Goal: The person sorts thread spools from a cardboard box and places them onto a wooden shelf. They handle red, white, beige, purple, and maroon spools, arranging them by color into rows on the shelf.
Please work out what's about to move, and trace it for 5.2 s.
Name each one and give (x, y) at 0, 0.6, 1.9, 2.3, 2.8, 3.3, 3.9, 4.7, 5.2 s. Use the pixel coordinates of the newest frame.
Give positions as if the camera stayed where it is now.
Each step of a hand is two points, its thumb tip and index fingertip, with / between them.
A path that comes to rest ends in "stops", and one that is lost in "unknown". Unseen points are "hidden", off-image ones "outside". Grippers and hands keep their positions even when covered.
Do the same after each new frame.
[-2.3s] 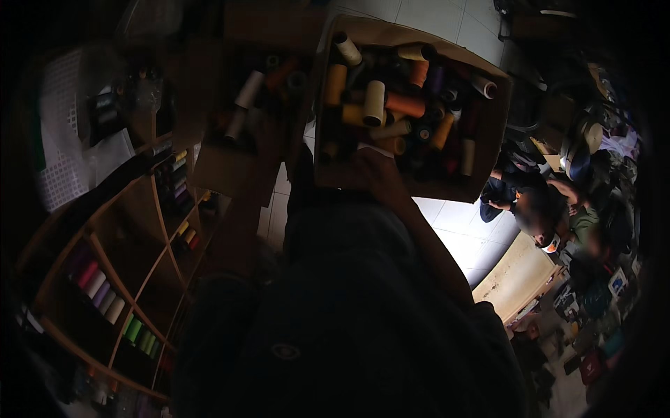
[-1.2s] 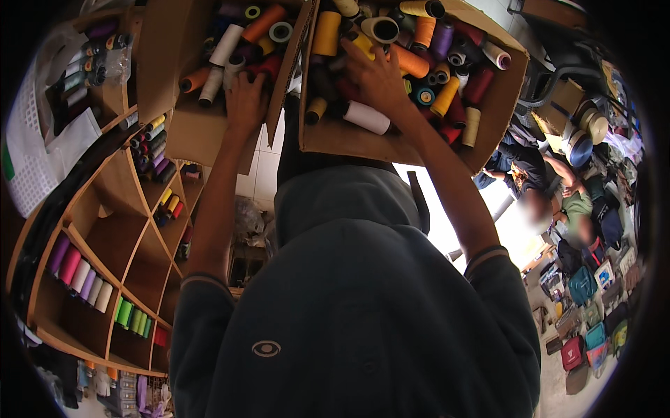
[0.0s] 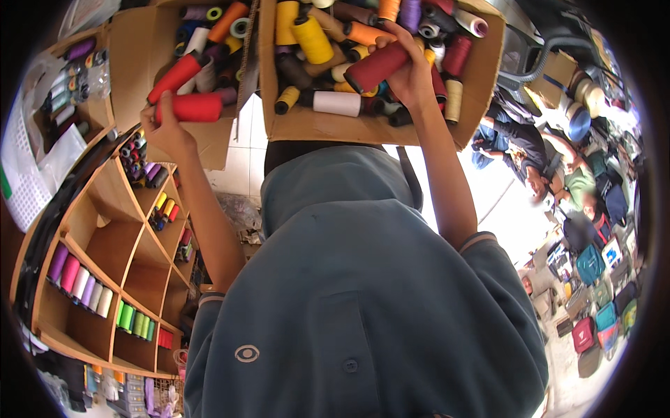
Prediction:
red thread spool: (192, 108) (187, 143) (244, 304) (264, 331) (244, 333) (226, 342) stops
orange-red thread spool: (176, 77) (177, 95) (241, 293) (257, 328) (235, 329) (221, 340) stops
thick red thread spool: hidden hidden (270, 197) (246, 281) (214, 302) (204, 325) (208, 334) stops
maroon thread spool: (377, 67) hidden hidden hidden hidden (193, 346) (200, 347) (164, 356) (149, 342)
left hand: (167, 93)/(164, 108) (150, 122)/(160, 112) (223, 304)/(222, 288) (251, 335)/(246, 322) (238, 338)/(236, 327) (222, 344)/(202, 329) stops
right hand: (402, 36)/(388, 24) (429, 120)/(419, 112) (247, 169)/(216, 167) (209, 282)/(216, 274) (187, 302)/(199, 302) (198, 325)/(196, 322) (199, 329)/(196, 324) (159, 338)/(148, 344) (145, 325)/(132, 332)

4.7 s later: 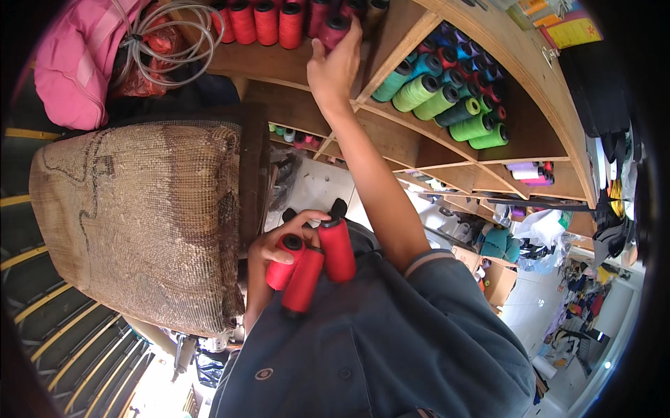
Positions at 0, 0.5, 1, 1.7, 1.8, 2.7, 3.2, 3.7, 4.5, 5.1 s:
red thread spool: (283, 263) (284, 260) (283, 253) (275, 154) (277, 139) (278, 115) (278, 125) (277, 148) (294, 147) (300, 164)
orange-red thread spool: (303, 280) (301, 276) (302, 272) (301, 137) (308, 125) (312, 101) (306, 109) (299, 127) (324, 131) (368, 112)
thick red thread spool: (336, 249) (338, 246) (338, 239) (333, 71) (333, 66) (330, 57) (331, 62) (319, 29) stops
maroon thread spool: (333, 32) (361, 28) (380, 24) stops
left hand: (292, 262)/(330, 217) (289, 258)/(328, 216) (287, 253)/(323, 208) (256, 125)/(267, 96) (258, 103)/(274, 73) (263, 75)/(281, 45) (260, 90)/(274, 61) (257, 116)/(266, 92) (297, 114)/(303, 84) (281, 122)/(288, 118)
right hand: (316, 41)/(352, 13) (345, 35)/(390, 20) (327, 207)/(315, 179) (318, 62)/(328, 60) (322, 60)/(335, 57) (319, 46)/(334, 36) (329, 51)/(337, 42) (301, 34)/(332, 13) (319, 132)/(309, 123) (357, 117)/(367, 95)

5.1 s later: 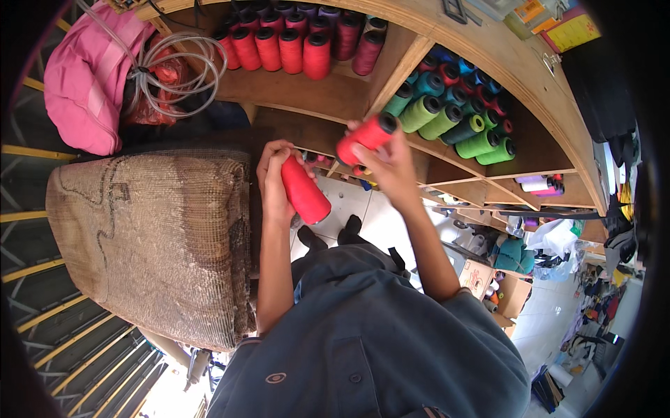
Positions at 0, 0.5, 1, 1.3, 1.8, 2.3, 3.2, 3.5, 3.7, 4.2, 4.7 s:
red thread spool: (305, 191) (300, 163) (305, 112) (326, 96) (353, 78) (361, 72) (363, 65) stops
orange-red thread spool: (366, 139) (342, 58) stops
left hand: (285, 151)/(292, 146) (274, 127)/(273, 123) (290, 75)/(284, 80) (339, 76)/(321, 61) (357, 93)/(343, 71) (360, 87)/(345, 69) (328, 63)/(268, 58) (267, 47)/(236, 61) (268, 40)/(237, 56) (232, 49)/(210, 66) (246, 39)/(217, 57)
right hand: (357, 144)/(367, 120) (330, 63)/(350, 49) (331, 75)/(357, 59) (319, 124)/(342, 95) (332, 134)/(364, 103) (337, 160)/(347, 132) (342, 186)/(346, 162) (346, 198)/(352, 176) (353, 198)/(361, 176) (310, 118)/(330, 87) (316, 82)/(310, 76)

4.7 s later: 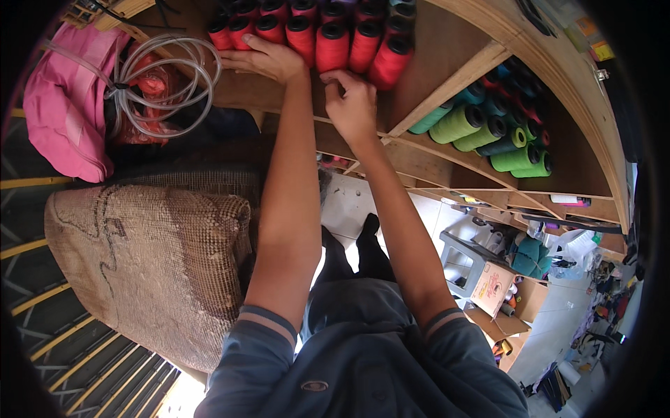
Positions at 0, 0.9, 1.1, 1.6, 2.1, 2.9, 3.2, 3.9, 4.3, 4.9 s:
off-white thread spool: hidden hidden hidden hidden hidden (513, 291) (503, 281) (526, 284) (523, 290) (510, 348)
thick light grey thread spool: hidden hidden hidden hidden hidden hidden (509, 297) (503, 293) (525, 336) (503, 355)
left hand: (245, 34)/(214, 57) (252, 57)/(235, 62) (289, 63)/(261, 58) (325, 163)/(359, 148) (468, 295)/(470, 290) (506, 295)/(510, 292) (495, 284)/(501, 278) (531, 280)/(527, 271) (527, 292)/(524, 288) (514, 345)/(507, 347)
right hand: (333, 82)/(326, 75) (357, 72)/(341, 74) (349, 68)/(333, 67) (334, 247)/(333, 195) (463, 288)/(472, 278) (493, 336)/(503, 335) (499, 304)/(504, 303) (497, 291)/(501, 297) (524, 341)/(522, 331) (504, 357)/(501, 346)

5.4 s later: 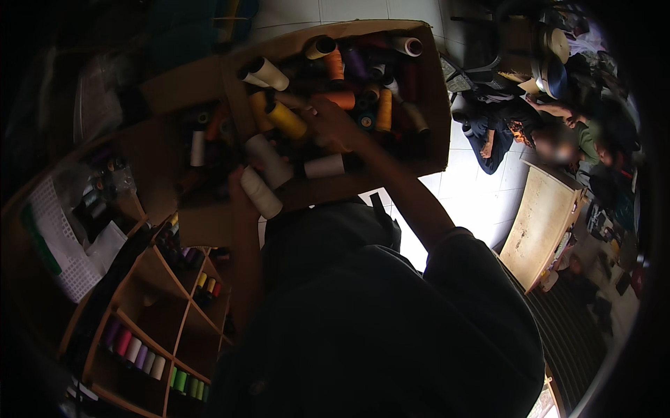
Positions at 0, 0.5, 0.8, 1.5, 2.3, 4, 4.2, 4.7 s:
off-white thread spool: (261, 192) (280, 187) (295, 175) (297, 168) (267, 191) (242, 317) (262, 347) (304, 375)
thick light grey thread spool: (269, 160) (289, 157) (308, 144) (318, 141) (289, 162) (230, 301) (247, 341) (286, 378)
beige thread spool: (416, 117) (396, 119) (383, 120) (349, 126) (312, 149) (239, 271) (247, 319) (277, 367)
grey thread spool: hidden hidden hidden hidden hidden (257, 218) (247, 284) (258, 338)
left hand: (240, 167)/(260, 166) (260, 160)/(281, 157) (277, 146)/(301, 146) (281, 134)/(309, 139) (231, 163)/(262, 164) (213, 312)/(234, 308) (240, 343)/(255, 342) (294, 377)/(296, 374)
right hand: (302, 114)/(305, 110) (404, 119)/(405, 104) (407, 131)/(404, 111) (359, 96)/(361, 92) (373, 84)/(371, 70) (226, 184)/(227, 201) (214, 268)/(223, 273) (237, 336)/(246, 335)

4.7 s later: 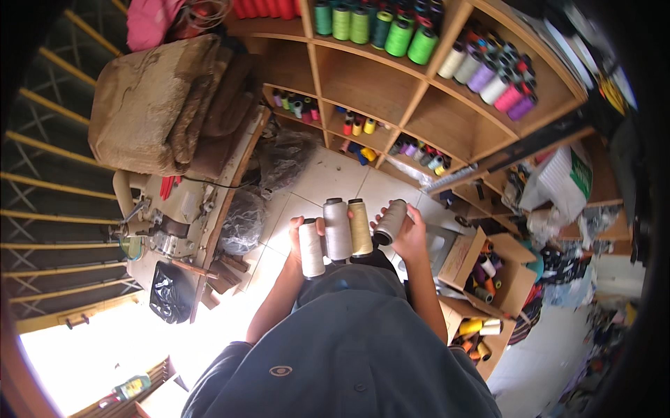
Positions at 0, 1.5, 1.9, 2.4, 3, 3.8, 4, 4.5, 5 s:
off-white thread spool: (311, 250) (252, 123) (255, 126) (246, 122) (232, 88) (236, 93) (234, 94) (239, 87) (255, 86)
thick light grey thread spool: (337, 230) (271, 103) (277, 105) (267, 102) (249, 69) (253, 76) (251, 77) (252, 69) (273, 69)
beige thread spool: (359, 229) (283, 81) (286, 86) (274, 82) (256, 50) (246, 13) stops
grey thread spool: (389, 223) (236, 13) (245, 9) (232, 10) stops
left hand: (295, 216)/(317, 236) (227, 110)/(248, 117) (235, 114)/(253, 124) (235, 104)/(253, 113) (218, 80)/(238, 82) (227, 84)/(244, 87) (224, 86)/(243, 87) (229, 79)/(247, 77) (246, 74)/(262, 80)
right hand: (410, 205)/(393, 204) (235, 21)/(242, 6) (244, 19)/(256, 7) (233, 20)/(240, 10) (266, 65)/(271, 62) (245, 26)/(256, 14) (244, 26)/(256, 14) (260, 50)/(266, 44) (273, 73)/(280, 61)

